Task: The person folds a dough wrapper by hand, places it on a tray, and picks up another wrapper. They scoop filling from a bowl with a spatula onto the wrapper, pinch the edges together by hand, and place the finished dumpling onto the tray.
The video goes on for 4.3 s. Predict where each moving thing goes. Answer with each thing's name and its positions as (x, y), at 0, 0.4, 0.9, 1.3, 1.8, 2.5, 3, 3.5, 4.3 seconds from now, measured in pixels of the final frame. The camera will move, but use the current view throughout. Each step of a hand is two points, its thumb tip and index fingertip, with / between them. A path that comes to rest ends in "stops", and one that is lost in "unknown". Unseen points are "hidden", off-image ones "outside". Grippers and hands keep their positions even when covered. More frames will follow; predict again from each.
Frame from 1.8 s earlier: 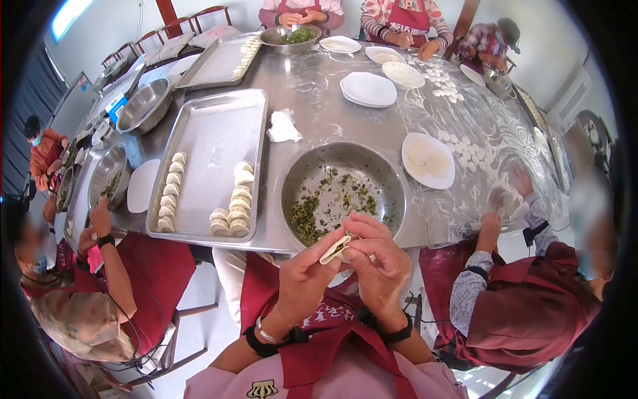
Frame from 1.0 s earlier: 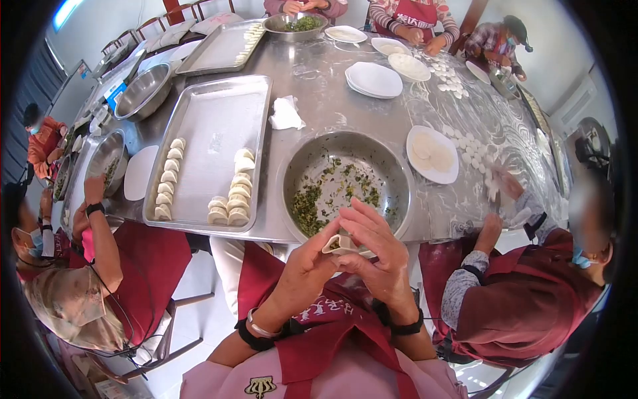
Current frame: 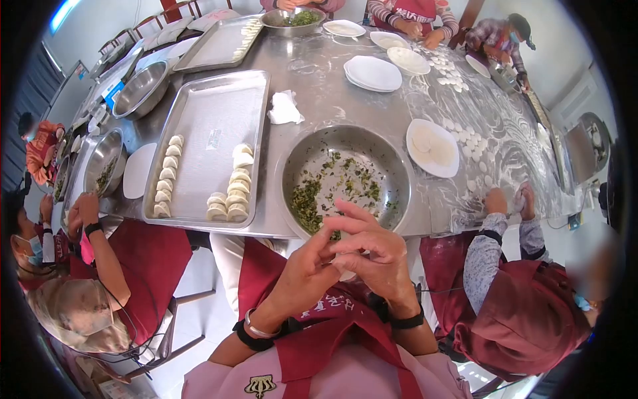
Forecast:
folded dumpling: (340, 255) (340, 250) (338, 250) (341, 245) (342, 244) (337, 263) (334, 243) (337, 251) (339, 263)
left hand: (346, 262)/(341, 218) (346, 260)/(348, 231) (344, 255)/(347, 224) (328, 239)/(344, 217) (332, 242)/(349, 215) (325, 241)/(356, 235) (339, 254)/(345, 221) (339, 259)/(343, 228) (337, 263)/(345, 241)
right hand: (335, 262)/(332, 242) (333, 255)/(333, 240) (339, 249)/(336, 221) (341, 240)/(339, 213) (347, 241)/(350, 227) (341, 260)/(342, 250) (340, 245)/(345, 234) (340, 249)/(343, 241) (336, 253)/(338, 246)

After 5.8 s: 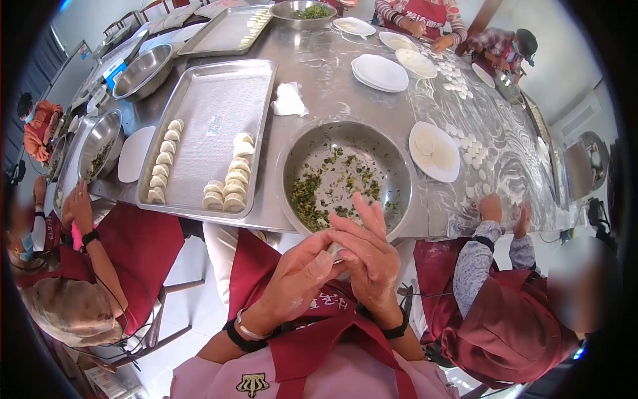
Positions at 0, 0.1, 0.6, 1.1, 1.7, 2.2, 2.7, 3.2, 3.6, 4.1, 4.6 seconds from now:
folded dumpling: (336, 252) (332, 253) (334, 249) (339, 248) (340, 250) (329, 250) (214, 176) (218, 172) (220, 172) (212, 166) (213, 181)
left hand: (324, 251)/(347, 225) (322, 247)/(344, 224) (316, 243)/(341, 226) (318, 240)/(345, 223) (326, 248)/(351, 226) (320, 240)/(344, 225) (219, 185)/(224, 170) (217, 174)/(223, 166) (217, 175)/(224, 168) (213, 163)/(216, 159) (220, 193)/(212, 147)
right hand: (332, 256)/(333, 227) (330, 253)/(330, 225) (326, 254)/(329, 221) (336, 254)/(344, 229) (342, 251)/(349, 241) (334, 246)/(336, 222) (376, 251)/(374, 234) (390, 253)/(386, 241) (399, 248)/(396, 241) (407, 251)/(403, 239) (393, 246)/(389, 235)

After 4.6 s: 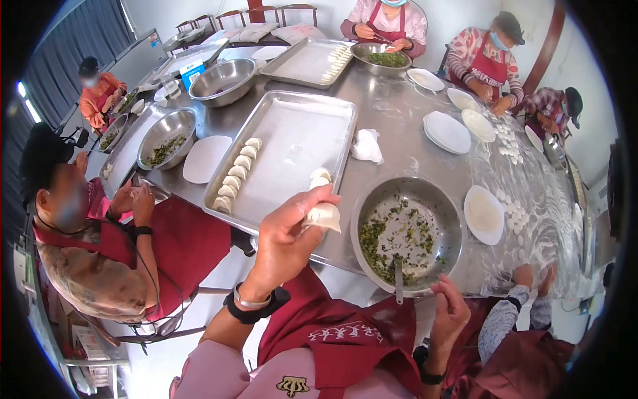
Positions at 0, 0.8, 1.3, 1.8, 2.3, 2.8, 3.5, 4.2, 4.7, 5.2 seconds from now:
folded dumpling: (323, 216) (383, 283) (396, 289) (397, 288) (400, 288) (324, 232) (295, 202) stops
left hand: (324, 228)/(329, 188) (380, 289)/(391, 232) (392, 300)/(403, 240) (394, 297)/(397, 245) (400, 302)/(407, 261) (327, 236)/(332, 223) (293, 201)/(300, 196) (322, 215)/(328, 207) (357, 238)/(353, 215) (360, 232)/(360, 226)
right hand: (441, 295)/(440, 285) (382, 301)/(397, 282) (391, 297)/(399, 289) (394, 293)/(407, 270) (393, 289)/(402, 263) (411, 293)/(416, 275) (435, 304)/(433, 295) (466, 283)/(469, 274) (492, 238)/(494, 233) (490, 216)/(493, 211)

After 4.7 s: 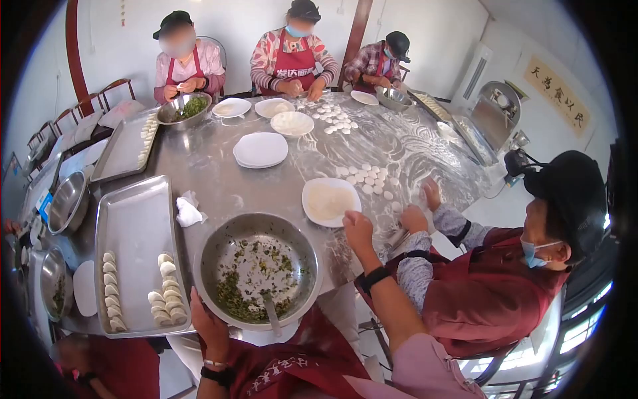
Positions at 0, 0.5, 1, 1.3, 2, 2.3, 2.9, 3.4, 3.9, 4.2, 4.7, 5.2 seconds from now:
steel bowl of green filling: (259, 270) (257, 271) (259, 269) (259, 270) (258, 271) (267, 254) stops
round dough wrapper: hidden hidden hidden (336, 235) (307, 328) (293, 335) (281, 340) (272, 336) (264, 333) (258, 334) (271, 334) (262, 334)
round dough wrapper: hidden hidden hidden hidden hidden (289, 332) (255, 333) (218, 304) stops
left hand: (211, 301)/(192, 286) (212, 293)/(212, 287) (216, 294)/(209, 285) (224, 295)/(211, 288) (223, 313)/(236, 312) (258, 313)/(272, 311) (239, 325)/(246, 322) (235, 320)/(235, 310) (247, 330)/(253, 329) (240, 327)/(246, 326) (214, 306)/(212, 299) (256, 332)/(266, 327)
right hand: (345, 219)/(346, 213) (337, 199)/(338, 192) (338, 203)/(342, 200) (344, 228)/(342, 228) (315, 316)/(310, 317) (300, 323)/(293, 323) (282, 333)/(279, 328) (275, 325)/(269, 322) (270, 327)/(265, 322) (271, 329)/(268, 326) (276, 328)/(272, 325) (293, 327)/(290, 316)

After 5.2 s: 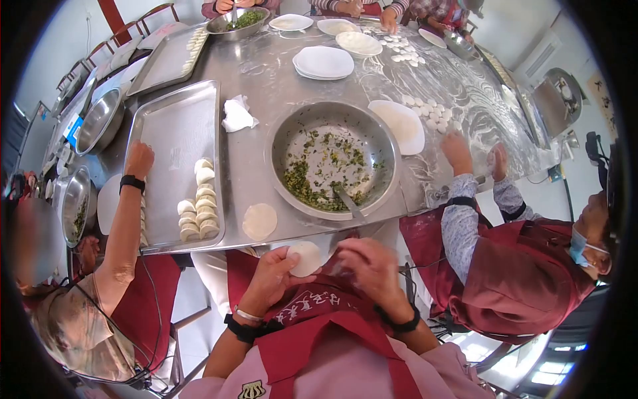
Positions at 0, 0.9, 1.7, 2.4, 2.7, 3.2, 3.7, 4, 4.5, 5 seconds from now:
flat metal spatula: (350, 204) hidden hidden (361, 184) (329, 185) (326, 182) (336, 187) (342, 190) (352, 195) (320, 184)
round dough wrapper: (304, 258) (298, 255) (310, 239) (310, 254) (311, 254) (276, 242) (289, 198) (281, 201) (262, 215) (259, 216)
left hand: (298, 254)/(310, 250) (290, 238)/(305, 246) (305, 207)/(303, 229) (304, 240)/(309, 232) (306, 223)/(315, 239) (269, 232)/(277, 220) (263, 185)/(284, 177) (253, 189)/(276, 181) (241, 208)/(254, 195) (237, 210)/(252, 195)
right hand: (343, 254)/(343, 241) (329, 184)/(322, 177) (318, 184)/(316, 177) (374, 167)/(377, 171) (343, 171)/(340, 176) (351, 166)/(343, 172) (347, 211)/(342, 203) (358, 208)/(353, 199) (366, 173)/(363, 179) (345, 174)/(338, 175)

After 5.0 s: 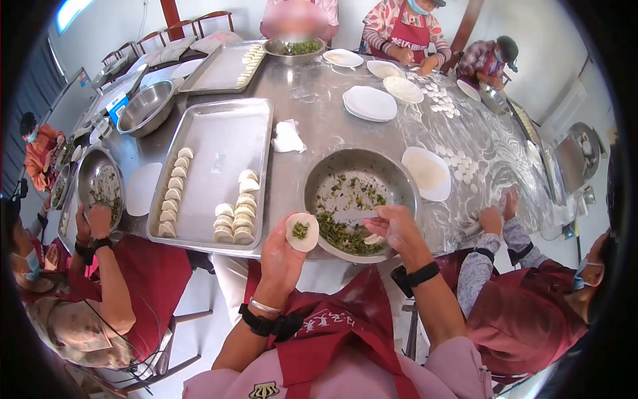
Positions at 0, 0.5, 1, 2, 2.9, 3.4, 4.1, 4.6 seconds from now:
flat metal spatula: (356, 214) (370, 217) (385, 219) (353, 213) (369, 230) (390, 242) (382, 241) (376, 238)
round dough wrapper: (302, 231) (319, 220) (304, 226) (316, 220) (329, 231) (349, 235) (346, 237) (344, 241)
left hand: (283, 222)/(299, 212) (296, 207)/(316, 203) (286, 216)/(301, 205) (295, 206)/(312, 201) (310, 217)/(326, 209) (331, 219)/(346, 213) (330, 224)/(346, 216) (327, 226)/(346, 219)
right hand: (380, 209)/(373, 209) (372, 241)/(367, 233) (410, 207)/(405, 210) (385, 213)/(379, 211) (404, 229)/(400, 225) (415, 237)/(410, 235) (409, 233)/(405, 230) (403, 230)/(399, 229)

